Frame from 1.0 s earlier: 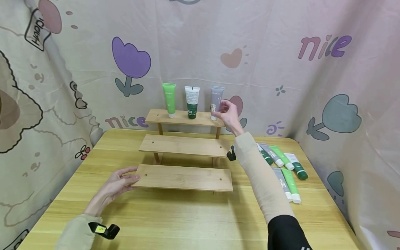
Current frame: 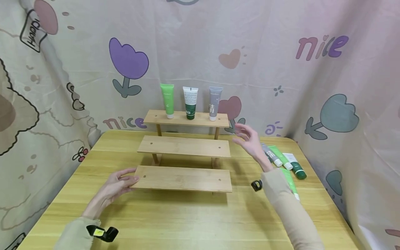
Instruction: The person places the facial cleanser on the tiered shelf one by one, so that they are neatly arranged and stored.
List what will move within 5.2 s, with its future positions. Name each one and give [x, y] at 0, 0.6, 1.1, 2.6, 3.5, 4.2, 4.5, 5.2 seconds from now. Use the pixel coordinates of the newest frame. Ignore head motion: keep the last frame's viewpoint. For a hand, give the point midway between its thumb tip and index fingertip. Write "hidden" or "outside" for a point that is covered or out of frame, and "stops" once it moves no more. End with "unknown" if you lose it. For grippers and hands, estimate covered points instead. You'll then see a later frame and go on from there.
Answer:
gray cleanser tube with white cap: [282, 185] [282, 185] [280, 183] [273, 183] [268, 182] [264, 172] [260, 167] [248, 153]
right hand: [232, 132] [267, 172] [276, 179] [272, 184] [268, 185] [263, 176] [257, 169] [244, 156]

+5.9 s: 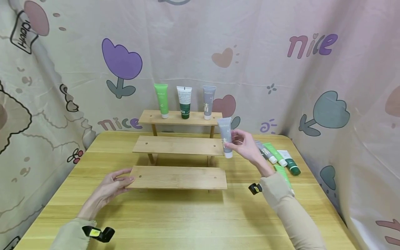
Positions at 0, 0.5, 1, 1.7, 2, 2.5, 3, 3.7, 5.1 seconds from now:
gray cleanser tube with white cap: [226, 137] [211, 131] [199, 128] [182, 127] [175, 126] [167, 127] [162, 127] stops
right hand: [223, 140] [207, 134] [194, 132] [176, 130] [171, 129] [162, 130] [157, 130] [154, 130] [217, 151]

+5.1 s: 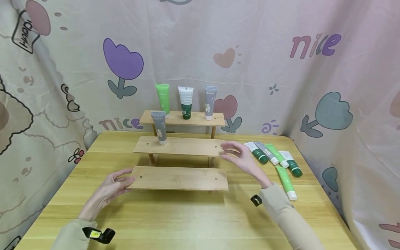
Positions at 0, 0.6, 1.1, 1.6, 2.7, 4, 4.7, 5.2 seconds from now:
light green cleanser tube: [286, 182] [286, 182] [285, 182] [286, 182] [282, 179] [259, 156] [238, 139] [220, 134]
right hand: [219, 152] [269, 169] [285, 181] [286, 182] [283, 182] [255, 157] [234, 142] [214, 137]

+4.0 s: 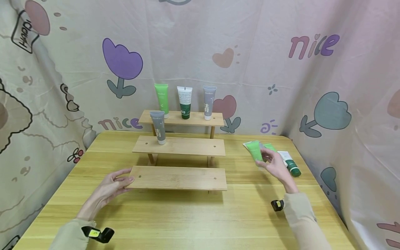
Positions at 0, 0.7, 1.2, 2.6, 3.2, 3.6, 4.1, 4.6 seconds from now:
light green cleanser tube: [258, 156] [237, 139] [218, 133] [185, 129] stops
right hand: [254, 157] [233, 142] [213, 136] [179, 132] [178, 133] [178, 133] [180, 133] [209, 137]

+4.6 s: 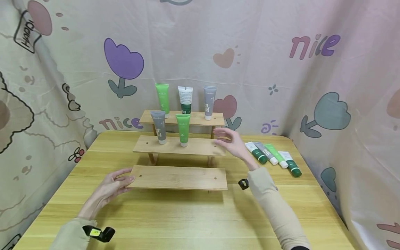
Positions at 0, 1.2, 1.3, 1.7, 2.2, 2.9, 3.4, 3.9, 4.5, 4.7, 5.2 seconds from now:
white and dark green cleanser tube: [256, 153] [256, 152] [255, 152] [256, 152] [254, 153] [251, 159] [251, 159] [251, 159] [250, 157] [251, 155] [250, 149]
right hand: [210, 137] [254, 154] [254, 156] [254, 157] [255, 158] [254, 160] [253, 161] [253, 162] [252, 160] [253, 158] [250, 153]

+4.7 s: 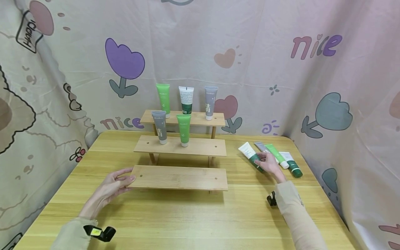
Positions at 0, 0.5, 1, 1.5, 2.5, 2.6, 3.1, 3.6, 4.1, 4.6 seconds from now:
white and dark green cleanser tube: [251, 156] [251, 150] [246, 142] [238, 137] [220, 133] [219, 133] [214, 132] [210, 132] stops
right hand: [253, 159] [250, 153] [244, 146] [236, 141] [217, 137] [215, 137] [210, 135] [207, 135] stops

